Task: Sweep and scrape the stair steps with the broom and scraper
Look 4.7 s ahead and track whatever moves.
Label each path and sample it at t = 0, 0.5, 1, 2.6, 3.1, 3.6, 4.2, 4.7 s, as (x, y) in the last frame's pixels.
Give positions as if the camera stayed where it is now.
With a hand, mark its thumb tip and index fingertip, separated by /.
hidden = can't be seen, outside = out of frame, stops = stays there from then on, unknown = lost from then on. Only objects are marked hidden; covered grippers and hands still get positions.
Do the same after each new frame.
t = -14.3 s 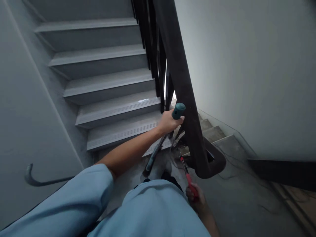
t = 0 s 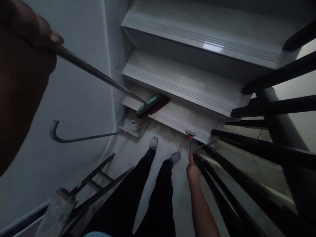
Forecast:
teal broom with red bristles and metal pole: hidden hidden (150, 100) (151, 100) (154, 105) (155, 106) (159, 107) (160, 110)
red-handled metal scraper: (191, 148) (191, 148) (191, 145) (191, 144) (188, 144) (199, 153) stops
right hand: (190, 166)/(191, 158) (191, 164)/(192, 156) (193, 160)/(193, 155) (191, 159)/(192, 152) (184, 161)/(187, 156) (196, 170)/(198, 165) (198, 167)/(199, 162) (196, 167)/(198, 162)

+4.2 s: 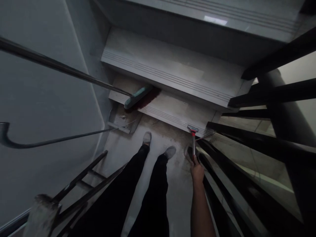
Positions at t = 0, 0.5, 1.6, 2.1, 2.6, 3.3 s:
teal broom with red bristles and metal pole: (139, 97) (142, 102) (139, 101) (136, 99) (129, 94) (124, 92)
red-handled metal scraper: (194, 145) (194, 146) (190, 144) (186, 138) (188, 135) (188, 133)
left hand: (168, 135)/(164, 128) (167, 137)/(164, 131) (169, 137)/(165, 130) (160, 136)/(157, 129) (151, 141)/(151, 135) (129, 142)/(135, 138)
right hand: (191, 163)/(193, 157) (189, 163)/(193, 157) (188, 161)/(191, 155) (185, 153)/(186, 147) (190, 146)/(190, 144) (192, 144)/(191, 141)

